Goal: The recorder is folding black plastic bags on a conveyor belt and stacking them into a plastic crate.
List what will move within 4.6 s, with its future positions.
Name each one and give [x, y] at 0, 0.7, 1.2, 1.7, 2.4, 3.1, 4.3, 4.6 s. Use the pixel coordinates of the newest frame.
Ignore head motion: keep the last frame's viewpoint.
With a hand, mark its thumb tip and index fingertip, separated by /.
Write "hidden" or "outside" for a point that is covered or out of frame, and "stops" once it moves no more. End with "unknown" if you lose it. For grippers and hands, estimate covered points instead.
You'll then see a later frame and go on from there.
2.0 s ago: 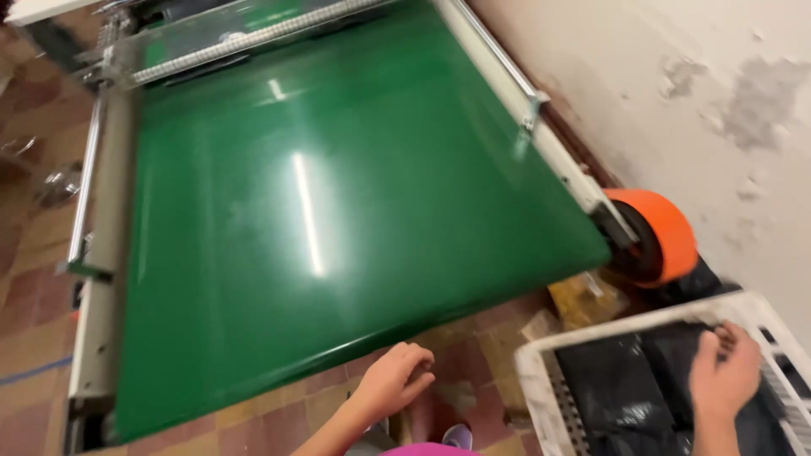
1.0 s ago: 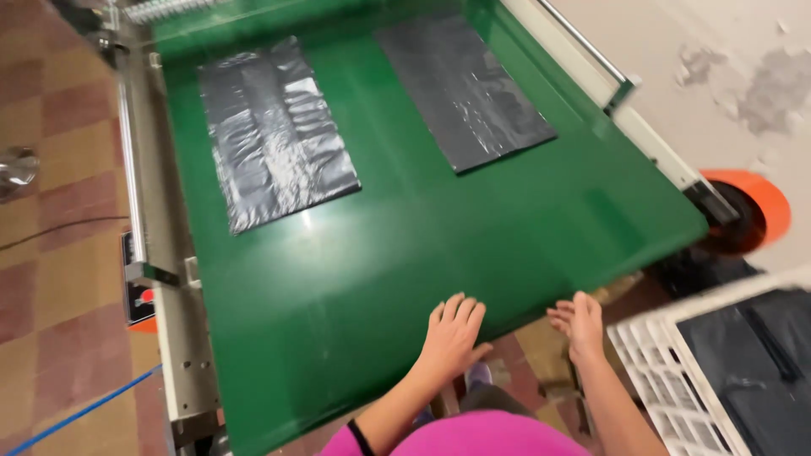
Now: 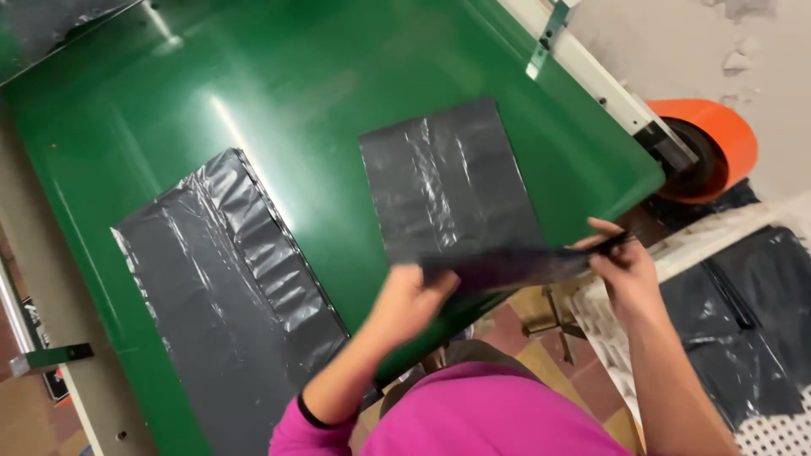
black plastic bag: [456, 209] [429, 191] [433, 180] [455, 207] [489, 227] [488, 234] [370, 325] [370, 325]
black plastic bag: [228, 304] [228, 304] [228, 304] [228, 304] [228, 304] [228, 304] [252, 272] [246, 318]
left hand: [453, 277]/[457, 271] [351, 161]/[348, 166] [439, 195]/[434, 175] [376, 220]/[374, 216] [473, 229]/[466, 233] [460, 219]/[448, 218] [267, 452]/[230, 421] outside
right hand: [592, 263]/[594, 224] [467, 129]/[480, 114] [452, 133]/[450, 122] [517, 228]/[511, 220] [480, 279]/[469, 264] [458, 232]/[456, 211] [345, 388]/[322, 380] [316, 416]/[309, 404]

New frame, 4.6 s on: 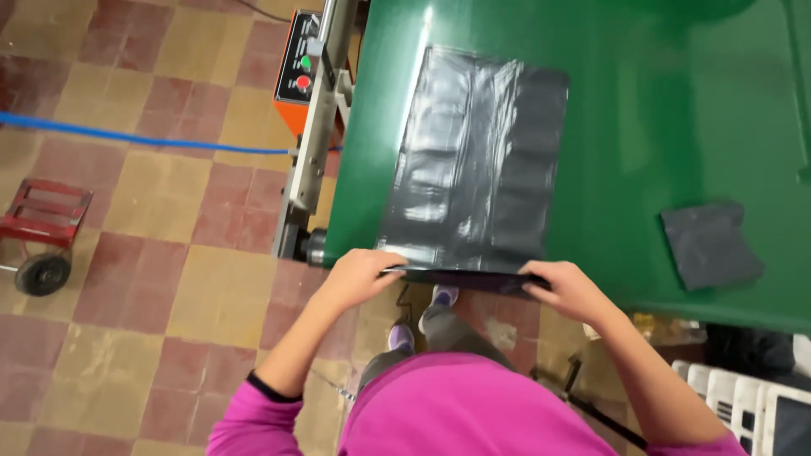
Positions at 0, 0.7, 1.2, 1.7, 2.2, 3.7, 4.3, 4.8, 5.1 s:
black plastic bag: [710, 244] [710, 244] [710, 244] [710, 244] [710, 244] [731, 316] outside outside outside
black plastic bag: [475, 171] [450, 202] [461, 191] [463, 201] [484, 221] [685, 288] [692, 371] outside outside
left hand: [401, 276]/[402, 263] [400, 120]/[389, 116] [444, 150]/[454, 155] [412, 186]/[389, 156] [465, 243]/[460, 245] [715, 274]/[710, 249] [789, 411]/outside outside outside
right hand: [527, 282]/[526, 270] [512, 136]/[519, 119] [517, 135]/[522, 125] [515, 228]/[514, 218] [456, 270]/[453, 256] [734, 311]/[780, 318] [763, 404]/outside outside outside

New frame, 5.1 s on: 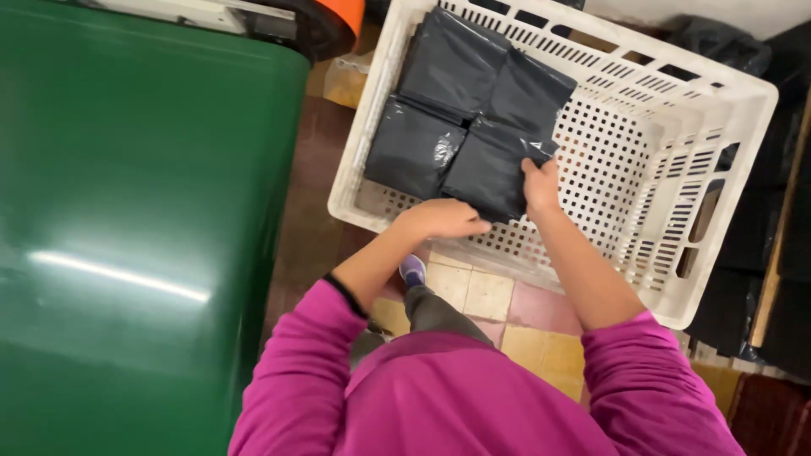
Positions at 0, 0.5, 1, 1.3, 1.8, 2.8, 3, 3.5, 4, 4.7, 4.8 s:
black plastic bag: [497, 170] [478, 162] [478, 162] [478, 162] [478, 162] [478, 162] [478, 162] [478, 162] [478, 162] [478, 162] hidden
black plastic bag: hidden hidden outside [85, 300] [49, 355] [61, 307] [46, 313] [68, 330] [95, 326] [167, 286] [167, 289]
left hand: [484, 229]/[470, 231] [480, 217]/[484, 218] [281, 322]/[232, 310] [227, 357]/[190, 339] [41, 436]/[59, 438] [34, 343]/[1, 344] [38, 335]/[30, 320] [26, 400]/[44, 382] [137, 389]/[132, 391] [110, 320]/[116, 333] [125, 323]/[124, 333]
right hand: [524, 160]/[532, 141] [461, 181]/[467, 143] [365, 230]/[359, 229] [292, 339]/[283, 336] [216, 237]/[188, 204] [57, 233]/[41, 215] [11, 251]/outside [117, 297]/[91, 301] [133, 382]/[94, 381] [168, 287]/[174, 271] [141, 325]/[131, 316]

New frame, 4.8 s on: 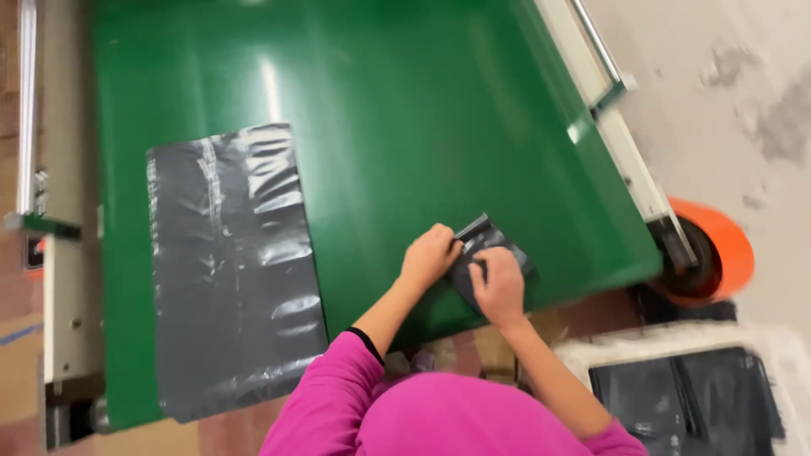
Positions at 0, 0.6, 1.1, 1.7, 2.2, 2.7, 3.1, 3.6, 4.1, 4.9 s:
black plastic bag: [488, 260] [475, 268] [474, 276] stops
black plastic bag: [236, 269] [216, 254] [240, 284] [221, 210] [229, 215] [229, 222] [228, 223] [229, 218] [270, 239] [360, 268]
left hand: [459, 243]/[447, 242] [200, 371]/[202, 377] [171, 417]/[176, 422] [120, 194]/[133, 192] [167, 200]/[155, 187] [209, 221]/[204, 207] [134, 216]/[161, 208] [189, 267]/[183, 264] [236, 230]/[233, 233] [331, 249]/[330, 239]
right hand: [473, 265]/[481, 256] [421, 285]/[436, 252] [343, 375]/[333, 387] [303, 156]/[294, 163] [274, 163]/[276, 133] [268, 170]/[269, 155] [281, 243]/[273, 232] [252, 265]/[238, 238] [284, 269]/[277, 266] [376, 283]/[399, 273]

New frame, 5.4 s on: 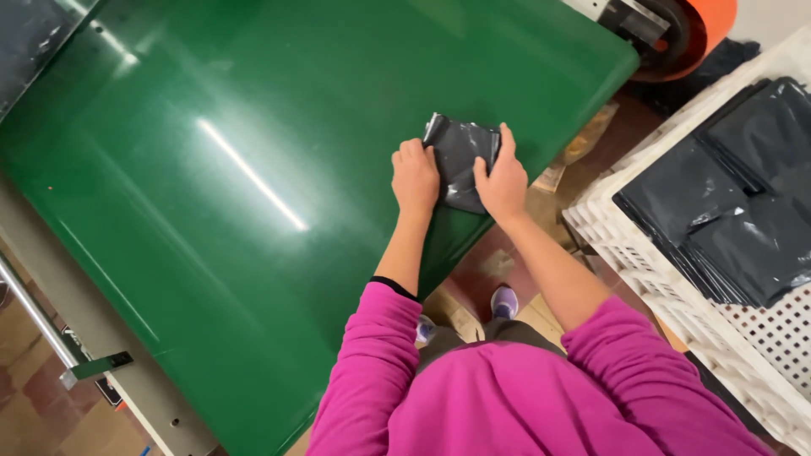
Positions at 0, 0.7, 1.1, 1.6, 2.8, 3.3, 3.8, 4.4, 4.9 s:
black plastic bag: [461, 168] [612, 187] [801, 199] [781, 177] hidden hidden hidden hidden hidden
black plastic bag: [461, 160] [607, 179] [808, 194] [785, 171] [716, 170] stops
black plastic bag: hidden hidden hidden hidden [423, 160] [444, 171] [412, 240] [358, 202] [353, 200]
left hand: [433, 149]/[422, 146] [632, 168]/[640, 142] [710, 264]/[715, 250] [775, 233]/[753, 220] [485, 290]/[489, 262] [469, 279]/[476, 257] [399, 314]/[411, 284] [297, 197]/[295, 205] [341, 217]/[321, 201]
right hand: [482, 157]/[511, 123] [636, 168]/[653, 142] outside outside [547, 298]/[541, 304] [521, 236]/[512, 228] [521, 224]/[521, 201] [410, 153]/[422, 134] [380, 139]/[376, 116]

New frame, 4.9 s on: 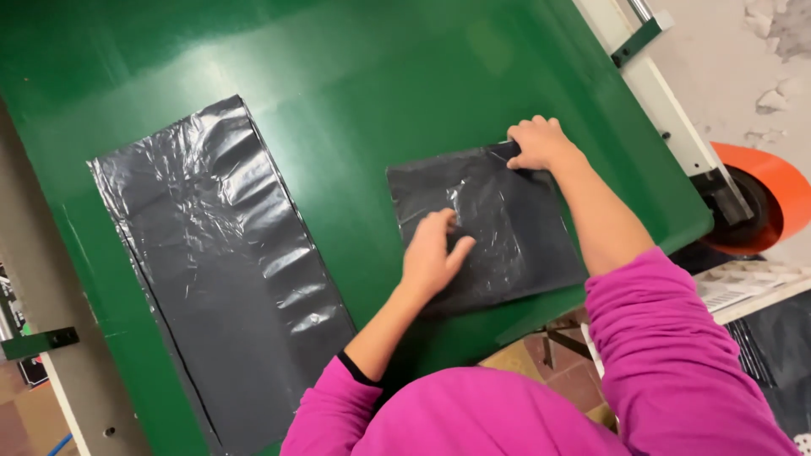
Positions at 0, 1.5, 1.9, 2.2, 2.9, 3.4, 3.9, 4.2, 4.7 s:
black plastic bag: [488, 228] [523, 257] [521, 266] [519, 263] [516, 278] stops
black plastic bag: [218, 272] [218, 272] [218, 272] [218, 272] [218, 272] [250, 307] [297, 344] [307, 273] [306, 261]
left hand: [465, 238]/[448, 212] [486, 225]/[482, 262] [493, 245]/[476, 248] [484, 245]/[474, 246] [360, 406]/[313, 377] [339, 422]/[330, 415] outside [192, 273]/[194, 269] [162, 244]/[165, 242]
right hand: [512, 169]/[516, 145] [522, 312]/[513, 302] [541, 287]/[543, 283] [486, 270]/[489, 242] [396, 371]/[388, 320] [345, 454]/[309, 406] [418, 403]/[412, 391] [327, 226]/[329, 217] [309, 208]/[310, 182]

